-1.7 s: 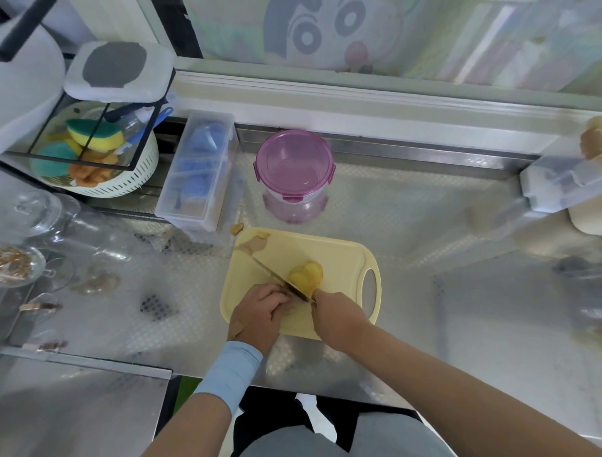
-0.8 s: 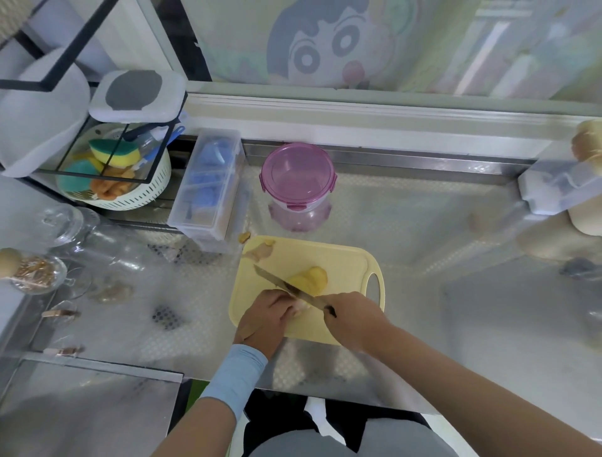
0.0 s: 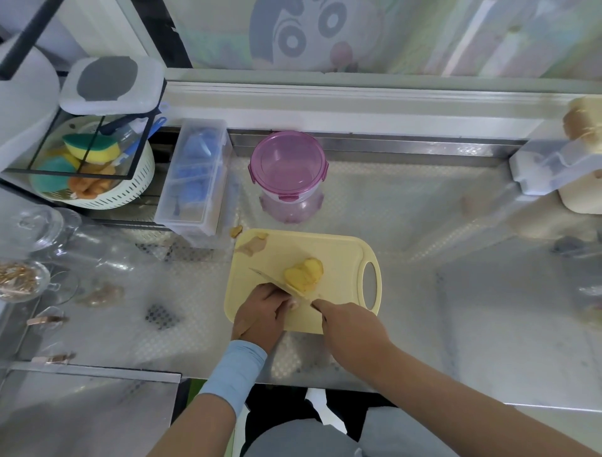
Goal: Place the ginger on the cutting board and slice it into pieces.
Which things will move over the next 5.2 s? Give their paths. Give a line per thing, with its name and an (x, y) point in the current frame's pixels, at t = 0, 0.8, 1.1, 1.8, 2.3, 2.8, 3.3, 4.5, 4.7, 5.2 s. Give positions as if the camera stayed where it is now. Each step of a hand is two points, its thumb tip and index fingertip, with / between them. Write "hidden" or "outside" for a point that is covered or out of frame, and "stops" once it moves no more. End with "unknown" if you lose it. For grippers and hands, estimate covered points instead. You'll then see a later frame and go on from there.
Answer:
left hand: (287, 300)/(286, 301) (286, 298)/(288, 301) (288, 297)/(288, 301) (289, 299)/(290, 301) (276, 313)/(292, 299) (276, 313)/(289, 303) (284, 304)/(291, 303) stops
right hand: (336, 317)/(314, 301) (336, 314)/(315, 301) (336, 314)/(313, 301) (335, 315)/(316, 305) (331, 309)/(312, 300) (332, 311)/(317, 306) (324, 302)/(320, 302) (346, 326)/(318, 303) stops

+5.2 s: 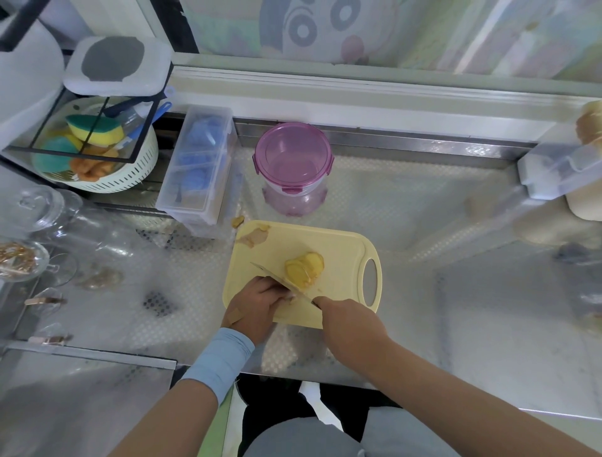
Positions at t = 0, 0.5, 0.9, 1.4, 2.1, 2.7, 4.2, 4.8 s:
kitchen knife: (286, 284) (282, 278) (287, 282) (290, 269) (286, 278) (284, 287) (289, 287) (282, 279)
right hand: (343, 319)/(317, 297) (333, 310)/(314, 298) (338, 315)/(324, 304) (317, 287)/(316, 284) (328, 298)/(315, 298) (341, 322)/(316, 299) (339, 324)/(317, 301) (325, 310)/(314, 300)

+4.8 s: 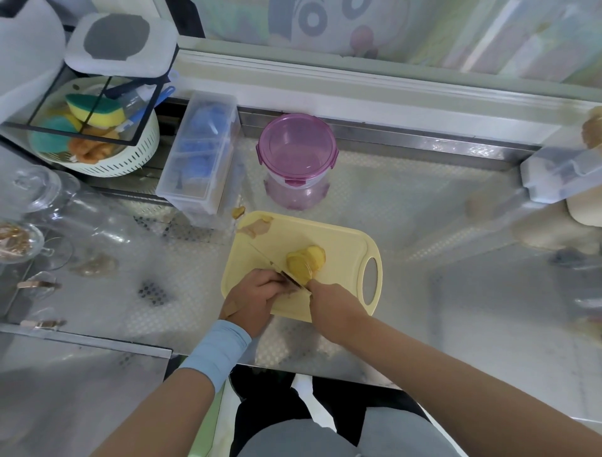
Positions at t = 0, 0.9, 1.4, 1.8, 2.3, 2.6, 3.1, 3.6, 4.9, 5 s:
kitchen knife: (282, 271) (294, 261) (280, 278) (280, 277) (280, 275) (279, 274) (282, 275) (281, 271) (285, 281) (284, 282)
right hand: (324, 304)/(314, 294) (328, 282)/(325, 295) (331, 316)/(307, 292) (333, 319)/(307, 291) (332, 315)/(305, 288) (332, 315)/(305, 288) (332, 316)/(307, 291) (318, 303)/(308, 294) (337, 327)/(311, 294) (339, 328)/(312, 296)

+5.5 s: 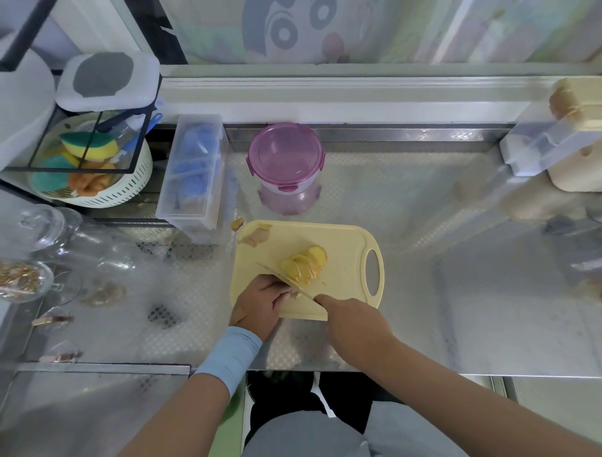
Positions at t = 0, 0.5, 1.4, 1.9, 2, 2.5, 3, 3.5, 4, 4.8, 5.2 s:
kitchen knife: (290, 283) (285, 278) (283, 275) (286, 269) (291, 266) (280, 276) (282, 281) (282, 280) (282, 278) (280, 275) (282, 273)
right hand: (344, 316)/(316, 292) (335, 307)/(304, 287) (322, 300)/(314, 292) (317, 284)/(305, 276) (316, 282)/(306, 282) (332, 304)/(306, 286) (335, 317)/(309, 296) (336, 312)/(309, 293) (335, 310)/(311, 293) (321, 302)/(310, 292) (319, 300)/(314, 291)

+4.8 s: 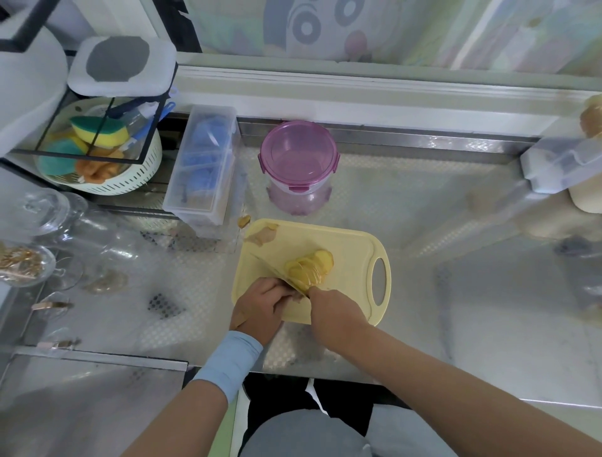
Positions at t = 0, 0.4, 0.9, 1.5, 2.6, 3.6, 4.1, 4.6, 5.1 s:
kitchen knife: (285, 278) (287, 275) (296, 272) (282, 284) (288, 286) (290, 287) (286, 283) (289, 277) (296, 268)
right hand: (326, 309)/(314, 297) (322, 306)/(319, 296) (324, 289)/(311, 276) (335, 322)/(313, 300) (341, 322)/(319, 305) (339, 322)/(325, 311) (323, 313)/(317, 306) (322, 297)/(309, 283) (324, 286)/(324, 295)

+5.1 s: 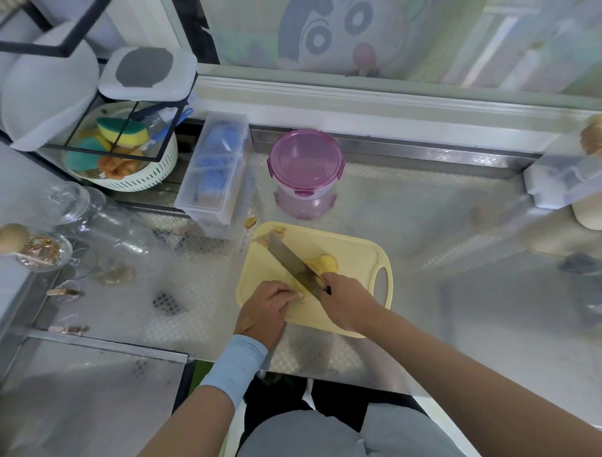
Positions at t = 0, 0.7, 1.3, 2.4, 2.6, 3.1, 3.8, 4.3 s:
kitchen knife: (297, 268) (284, 287) (288, 287) (283, 282) (291, 287) (285, 274) (287, 283) (283, 287)
right hand: (323, 287)/(323, 296) (339, 319)/(315, 299) (342, 321)/(319, 301) (329, 308)/(317, 303) (339, 314)/(329, 310) (315, 295)/(317, 293) (329, 303)/(315, 302) (337, 321)/(316, 302)

